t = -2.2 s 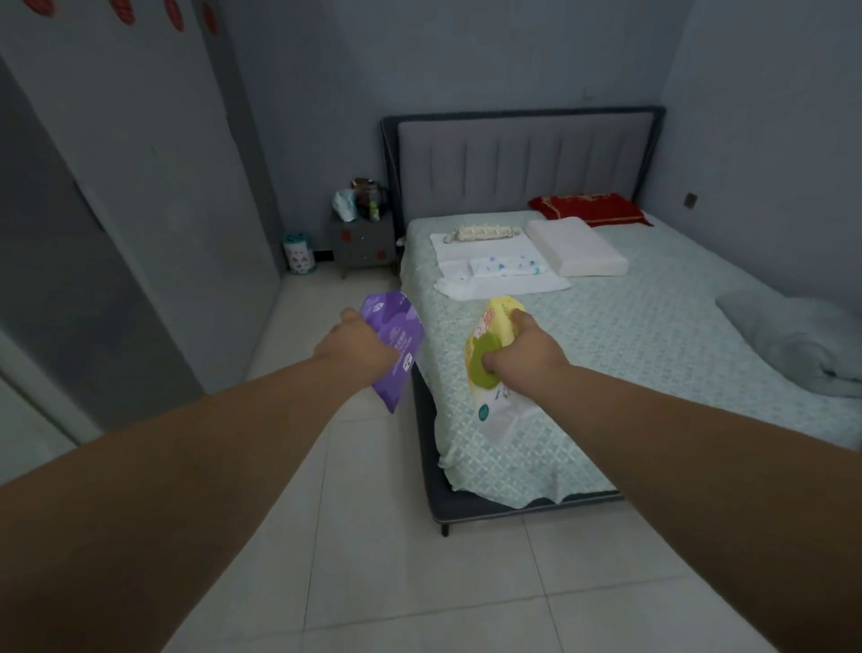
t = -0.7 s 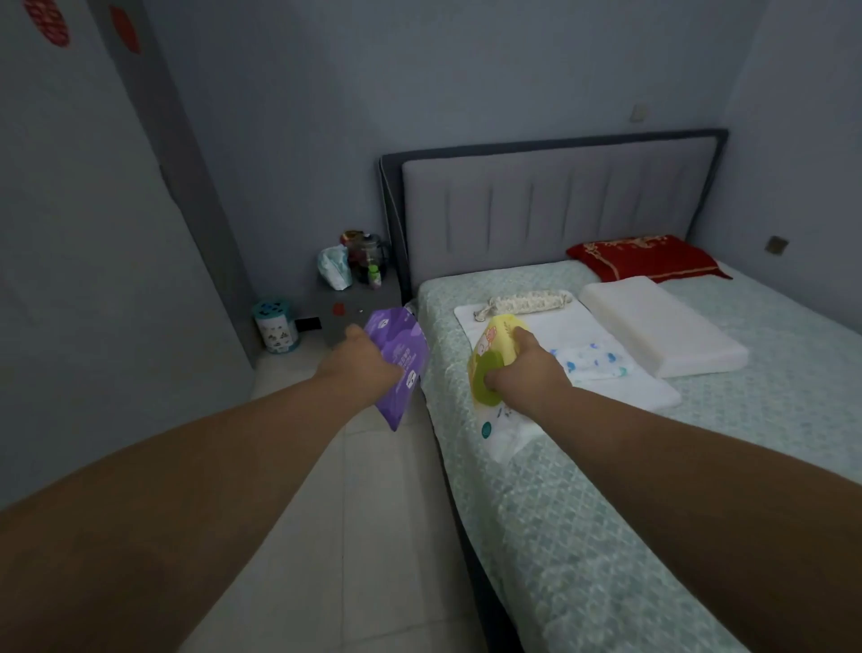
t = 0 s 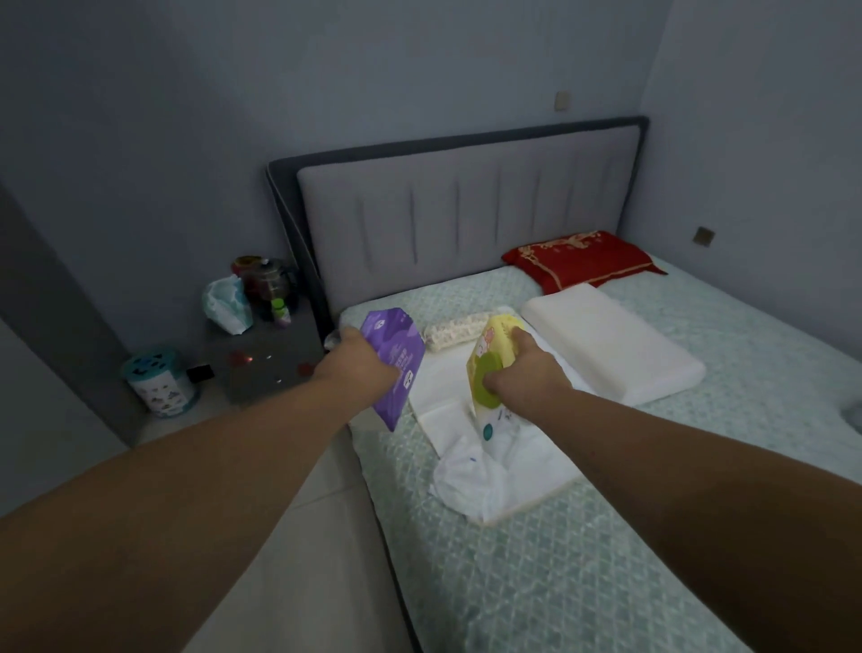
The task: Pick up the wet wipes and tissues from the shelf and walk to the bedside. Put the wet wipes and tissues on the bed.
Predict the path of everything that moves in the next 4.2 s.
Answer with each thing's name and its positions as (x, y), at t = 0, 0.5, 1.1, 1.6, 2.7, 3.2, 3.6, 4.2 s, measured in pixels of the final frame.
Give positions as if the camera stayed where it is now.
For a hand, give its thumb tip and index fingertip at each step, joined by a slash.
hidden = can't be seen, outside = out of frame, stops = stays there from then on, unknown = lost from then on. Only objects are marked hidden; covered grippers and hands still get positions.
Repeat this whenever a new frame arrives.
purple tissue pack: (395, 361) (472, 307) (566, 357) (583, 407) (566, 468) stops
yellow wet wipes pack with green lid: (494, 381) (544, 345) (630, 408) (626, 447) (591, 504) stops
left hand: (395, 366)/(358, 347) (473, 316)/(453, 293) (567, 367)/(555, 342) (585, 414)/(571, 397) (563, 469)/(560, 461) (563, 469)/(559, 456) (576, 444)/(570, 425) (635, 438)/(649, 418)
right hand: (486, 378)/(518, 324) (539, 340)/(588, 312) (629, 405)/(689, 401) (624, 449)/(675, 456) (592, 505)/(625, 515) (597, 507)/(637, 515) (613, 480)/(652, 495) (662, 466)/(713, 485)

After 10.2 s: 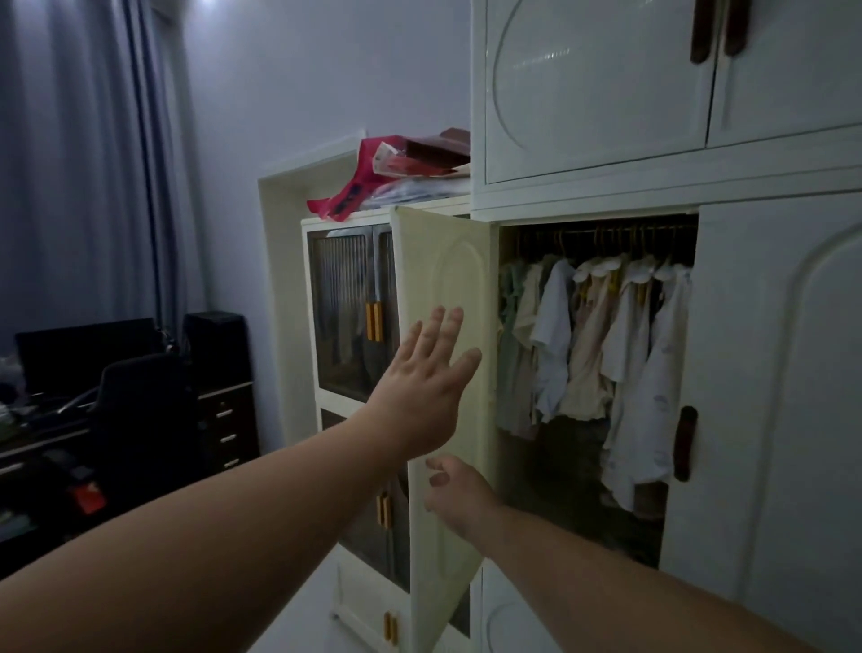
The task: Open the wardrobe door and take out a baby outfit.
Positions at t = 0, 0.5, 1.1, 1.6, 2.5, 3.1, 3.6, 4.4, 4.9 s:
white left-hinged wardrobe door with arch panel: (451, 424) (442, 386) stops
white right-hinged wardrobe door with arch panel: (781, 431) (781, 431) (781, 431) outside outside outside outside stops
left hand: (439, 390)/(476, 347) (536, 494)/(540, 427) (699, 504)/(674, 466) (707, 488)/(690, 467) (771, 632)/(764, 591) outside (619, 548)/(619, 511) (599, 554)/(589, 525) (621, 580)/(630, 544)
right hand: (428, 493)/(428, 459) (606, 459)/(607, 422) (702, 382)/(675, 370) (695, 376)/(687, 377) (764, 419)/(777, 437) outside outside (666, 579)/(676, 572) (660, 608)/(670, 601)

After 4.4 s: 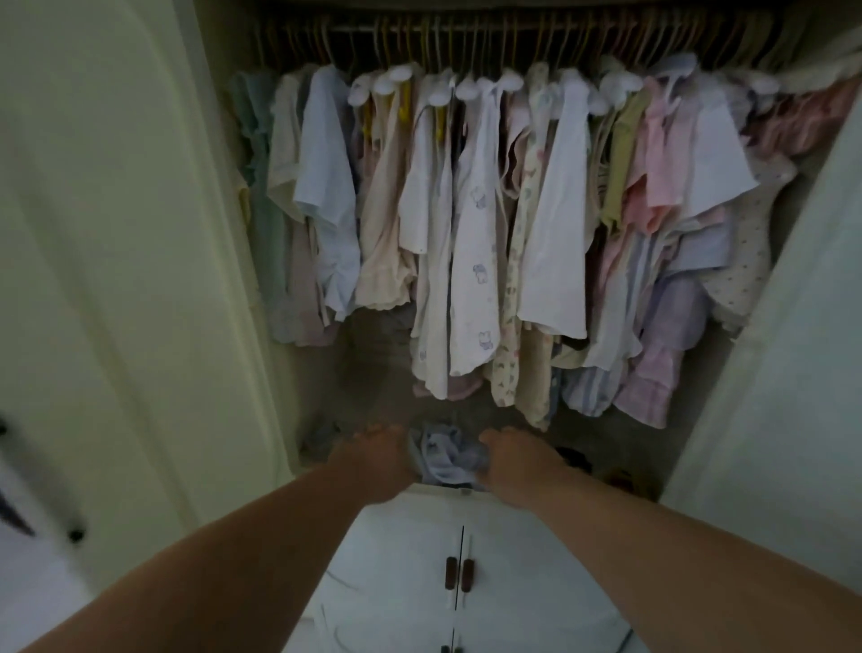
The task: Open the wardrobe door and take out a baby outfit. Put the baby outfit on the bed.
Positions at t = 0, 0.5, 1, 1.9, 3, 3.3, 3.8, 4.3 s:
pale blue ruffled baby outfit: (446, 454) (456, 455) (453, 458) (425, 486) outside outside outside hidden
left hand: (413, 462)/(401, 429) (436, 465)/(443, 427) (418, 449)/(414, 440) (390, 374)/(361, 382) (499, 642)/outside outside outside unknown
right hand: (479, 464)/(487, 451) (472, 478)/(479, 467) (489, 448)/(489, 451) (543, 380)/(541, 397) outside outside unknown

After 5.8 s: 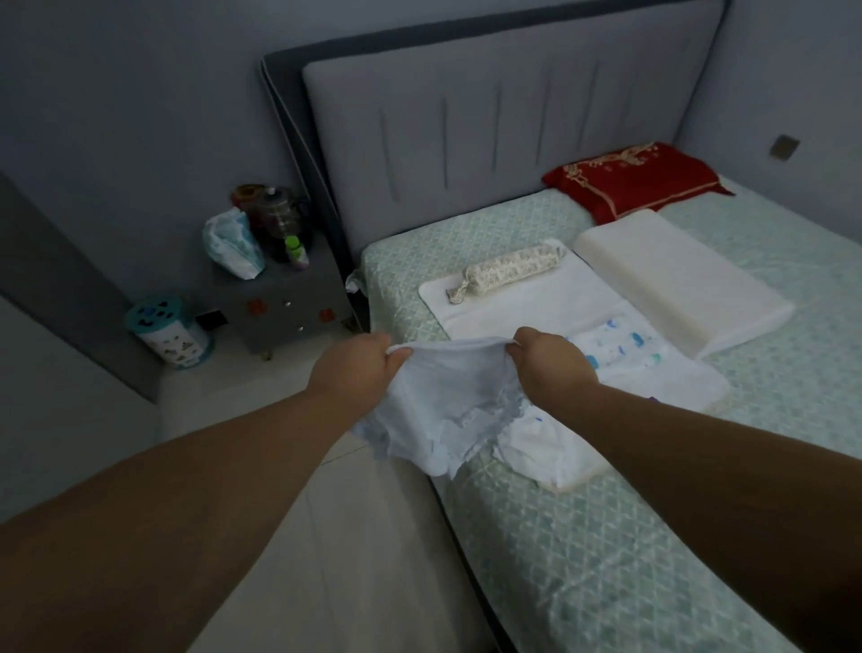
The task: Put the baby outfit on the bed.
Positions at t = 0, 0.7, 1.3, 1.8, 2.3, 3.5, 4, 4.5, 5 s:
pale blue ruffled baby outfit: (442, 401) (461, 353) (466, 353) (472, 363) (467, 382) (456, 390) (456, 390) hidden hidden
left hand: (405, 345)/(381, 367) (438, 284)/(416, 292) (450, 282)/(433, 287) (462, 283)/(449, 286) (460, 300)/(453, 298) (501, 309)/(503, 299) (579, 362)/(593, 350) (694, 536)/(726, 517) outside
right hand: (519, 353)/(524, 358) (508, 297)/(513, 310) (509, 299)/(513, 308) (510, 311)/(510, 317) (510, 329)/(506, 330) (530, 335)/(549, 338) (601, 410)/(630, 425) (717, 639)/outside unknown

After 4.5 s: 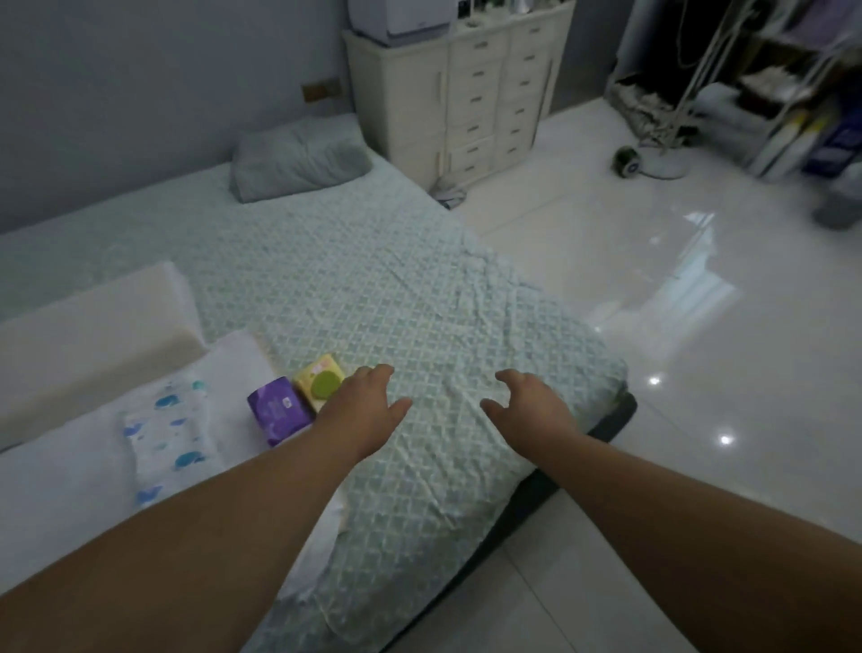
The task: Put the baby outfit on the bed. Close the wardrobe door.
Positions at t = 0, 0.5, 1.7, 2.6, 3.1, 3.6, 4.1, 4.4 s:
left hand: (408, 395)/(387, 367) (727, 290)/(692, 252) unknown
right hand: (481, 396)/(500, 369) (828, 317)/(843, 291) unknown

